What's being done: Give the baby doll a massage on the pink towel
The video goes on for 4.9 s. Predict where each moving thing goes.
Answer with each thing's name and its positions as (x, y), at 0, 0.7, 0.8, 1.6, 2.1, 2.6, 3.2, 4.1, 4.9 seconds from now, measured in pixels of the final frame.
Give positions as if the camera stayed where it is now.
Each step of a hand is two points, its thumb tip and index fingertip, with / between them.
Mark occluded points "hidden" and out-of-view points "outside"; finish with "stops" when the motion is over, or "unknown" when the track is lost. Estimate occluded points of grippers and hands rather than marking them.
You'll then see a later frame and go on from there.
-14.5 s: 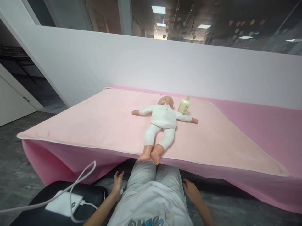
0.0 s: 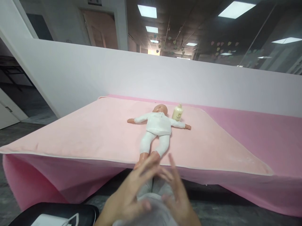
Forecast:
right hand: (169, 185)/(170, 164) (199, 141)/(197, 141) (190, 133)/(189, 132) (181, 126)/(181, 125) (181, 125)/(180, 125) (192, 125)/(191, 124) (180, 126)/(177, 125) (185, 124)/(181, 124) (184, 121)/(183, 120)

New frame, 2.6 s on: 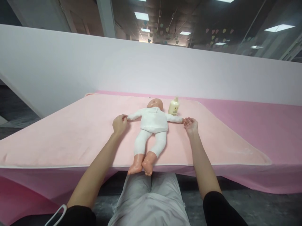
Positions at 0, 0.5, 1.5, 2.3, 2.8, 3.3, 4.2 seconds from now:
left hand: (125, 119)/(128, 117) (137, 124)/(138, 123) unknown
right hand: (190, 119)/(189, 118) (177, 120)/(174, 120) (182, 118)/(179, 119) (181, 116)/(180, 114) (174, 115)/(168, 116) (177, 114)/(170, 114) (177, 116)/(173, 116)

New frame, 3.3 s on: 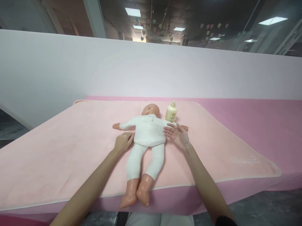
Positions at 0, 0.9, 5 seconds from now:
baby doll in white outfit: (150, 136) (150, 136) (143, 216)
right hand: (175, 123)/(168, 124) (176, 125)/(171, 124) outside/(175, 204)

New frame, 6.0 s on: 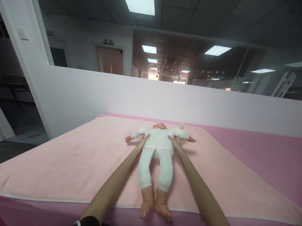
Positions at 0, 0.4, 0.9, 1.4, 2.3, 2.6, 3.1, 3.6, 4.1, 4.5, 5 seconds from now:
baby doll in white outfit: (158, 146) (159, 150) (160, 152) stops
left hand: (150, 134)/(150, 133) (152, 138)/(151, 139) (157, 136)/(155, 133) (158, 128)/(157, 127) (158, 127)/(158, 123) (157, 127)/(159, 124) (159, 126)/(159, 124) (158, 125)/(159, 124) (158, 126)/(159, 124) (157, 127)/(159, 124) (161, 135)/(160, 125)
right hand: (168, 135)/(168, 134) (169, 141)/(170, 140) (172, 137)/(171, 140) (166, 125)/(164, 126) (160, 128)/(161, 123) (162, 128)/(162, 123) (162, 126)/(162, 124) (163, 126)/(162, 124) (164, 126)/(163, 124) (165, 127)/(163, 125) (160, 136)/(163, 126)

